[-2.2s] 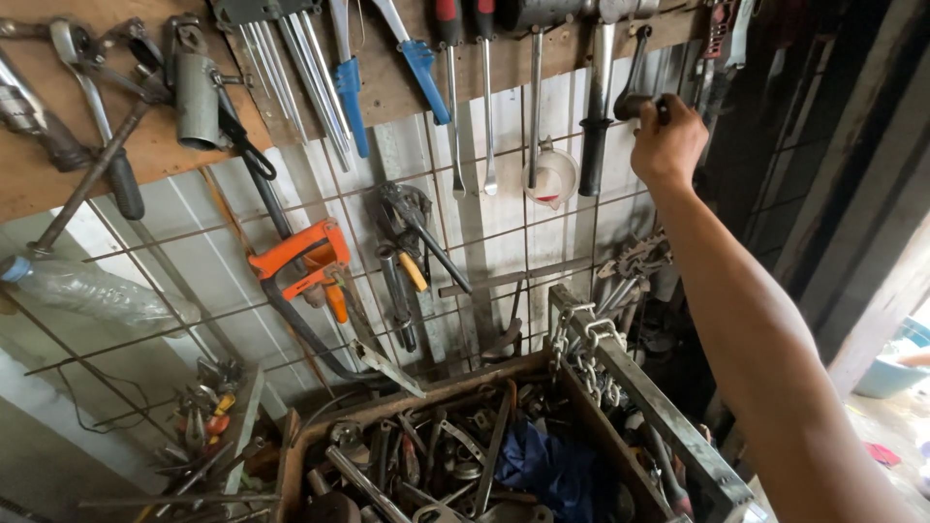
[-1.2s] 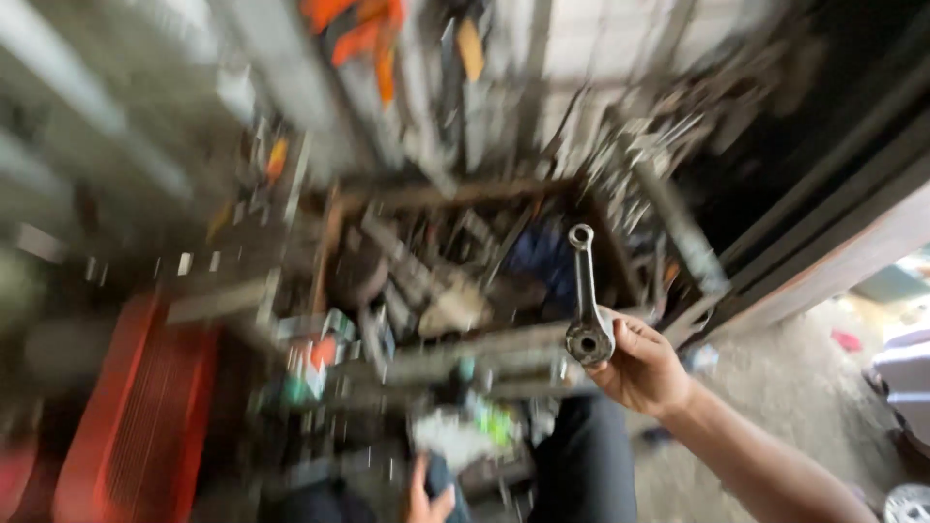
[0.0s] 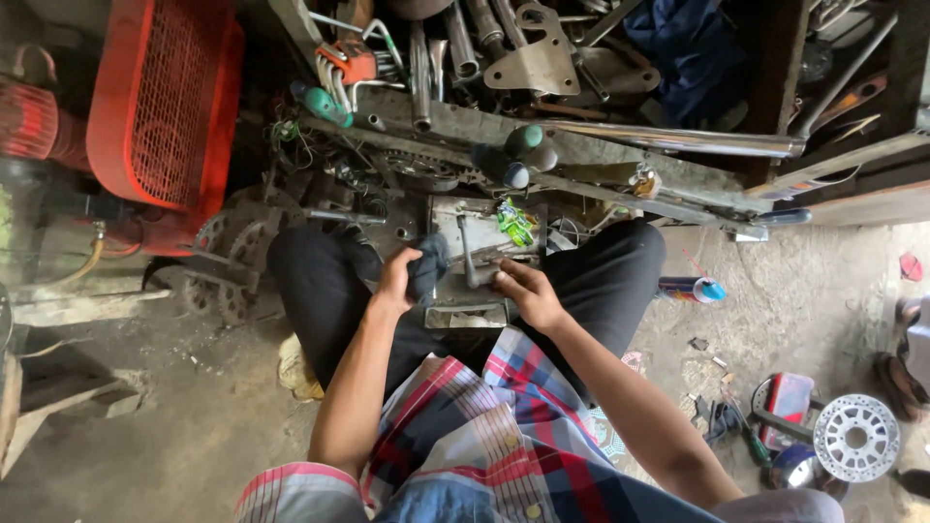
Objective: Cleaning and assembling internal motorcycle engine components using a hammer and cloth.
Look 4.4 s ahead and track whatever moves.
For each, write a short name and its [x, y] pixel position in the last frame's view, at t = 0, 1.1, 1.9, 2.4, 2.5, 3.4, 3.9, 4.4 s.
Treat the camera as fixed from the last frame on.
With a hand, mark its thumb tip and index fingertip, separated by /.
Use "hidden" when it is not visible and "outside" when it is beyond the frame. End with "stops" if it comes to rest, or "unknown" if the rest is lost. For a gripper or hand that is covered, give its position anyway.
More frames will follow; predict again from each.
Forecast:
metal connecting rod: [468, 257] [452, 261] [465, 278] [464, 281] [465, 281] [450, 281] [456, 267] [462, 254]
dark blue-grey cloth: [427, 266] [450, 280] [453, 248] [452, 242] [447, 243] [408, 249] [465, 266] [460, 268]
left hand: [417, 255]/[420, 259] [448, 272]/[450, 256] [449, 257]/[428, 235] [437, 248]/[432, 232] [429, 249]/[429, 238] [386, 239]/[400, 247] [441, 260]/[446, 253] [449, 257]/[459, 255]
right hand: [502, 275]/[493, 263] [484, 279]/[481, 269] [470, 295]/[481, 281] [469, 300]/[479, 281] [469, 299]/[478, 279] [475, 295]/[480, 278] [485, 281]/[487, 267] [490, 270]/[485, 259]

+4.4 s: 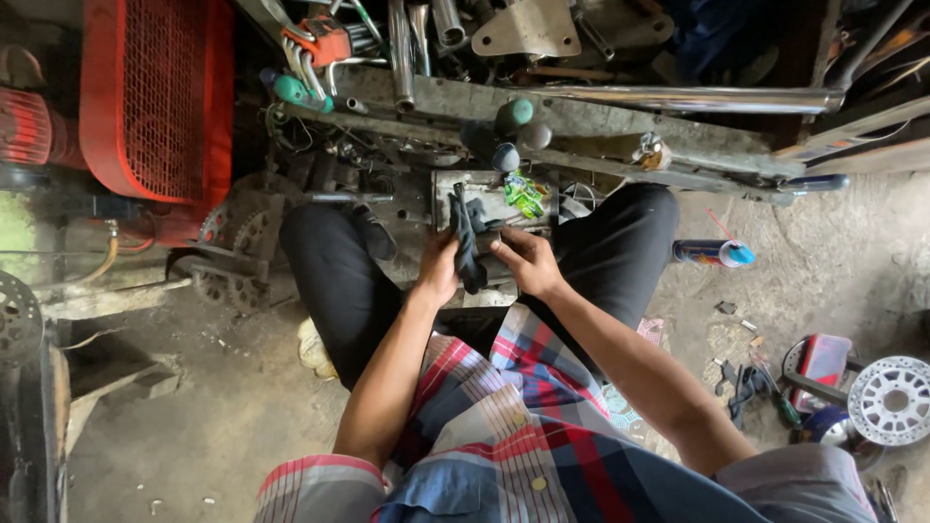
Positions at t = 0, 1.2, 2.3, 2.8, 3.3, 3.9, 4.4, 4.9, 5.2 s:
metal connecting rod: [465, 230] hidden hidden [479, 235] [478, 235] [485, 226] [482, 229] [489, 223] [501, 217]
dark blue-grey cloth: [466, 243] [475, 242] [480, 225] [464, 269] [456, 258] [461, 228] [468, 243] [455, 245] [447, 242]
left hand: [454, 233]/[464, 229] [468, 255]/[467, 243] [445, 222]/[453, 228] [435, 223]/[466, 236] [414, 225]/[449, 227] [474, 241]/[443, 201] [467, 232]/[453, 217] [413, 216]/[438, 214] [407, 222]/[435, 214]
right hand: [495, 244]/[489, 233] [497, 236]/[504, 262] [500, 234]/[507, 258] [504, 226]/[510, 252] [495, 239]/[502, 256] [508, 221]/[511, 248] [503, 225]/[513, 250] [509, 221]/[518, 248] [521, 214]/[526, 244]

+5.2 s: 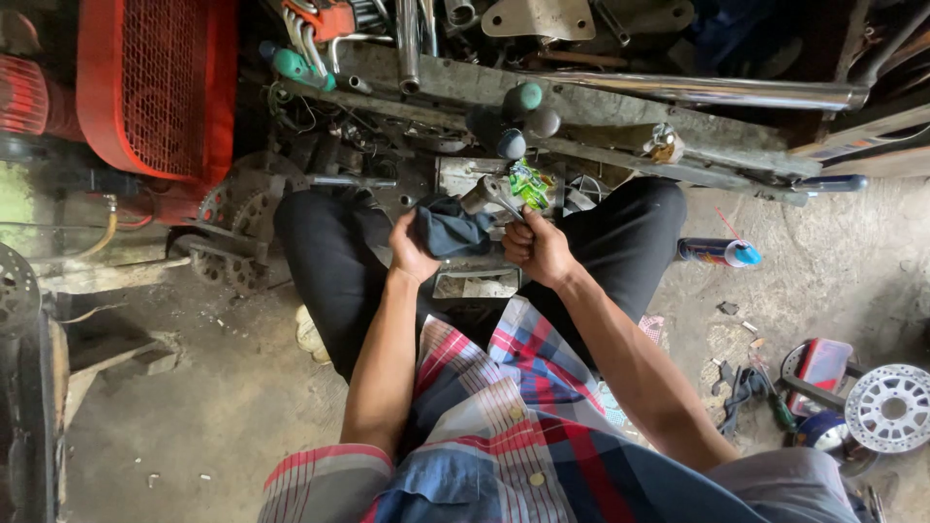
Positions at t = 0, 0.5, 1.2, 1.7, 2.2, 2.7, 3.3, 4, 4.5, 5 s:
metal connecting rod: [507, 206] [496, 215] [486, 216] [481, 230] [474, 217] [465, 202] [484, 211] [483, 210] [492, 246] [509, 230]
dark blue-grey cloth: [450, 230] [468, 241] [476, 234] [462, 273] [456, 233] [448, 211] [462, 233] [469, 231] [477, 266] [518, 227]
left hand: [410, 207]/[440, 200] [443, 223]/[452, 202] [441, 202]/[469, 205] [443, 204]/[466, 229] [419, 197]/[437, 197] [457, 200]/[436, 188] [429, 201]/[456, 182] [439, 183]/[474, 180] [489, 225]/[511, 224] [521, 226]/[526, 223]
right hand: [528, 204]/[532, 235] [518, 210]/[524, 237] [507, 216]/[516, 243] [500, 226]/[515, 254] [474, 222]/[483, 250] [483, 204]/[491, 236] [508, 211]/[515, 245] [502, 217]/[514, 248] [507, 243]/[519, 231] [511, 247]/[535, 227]

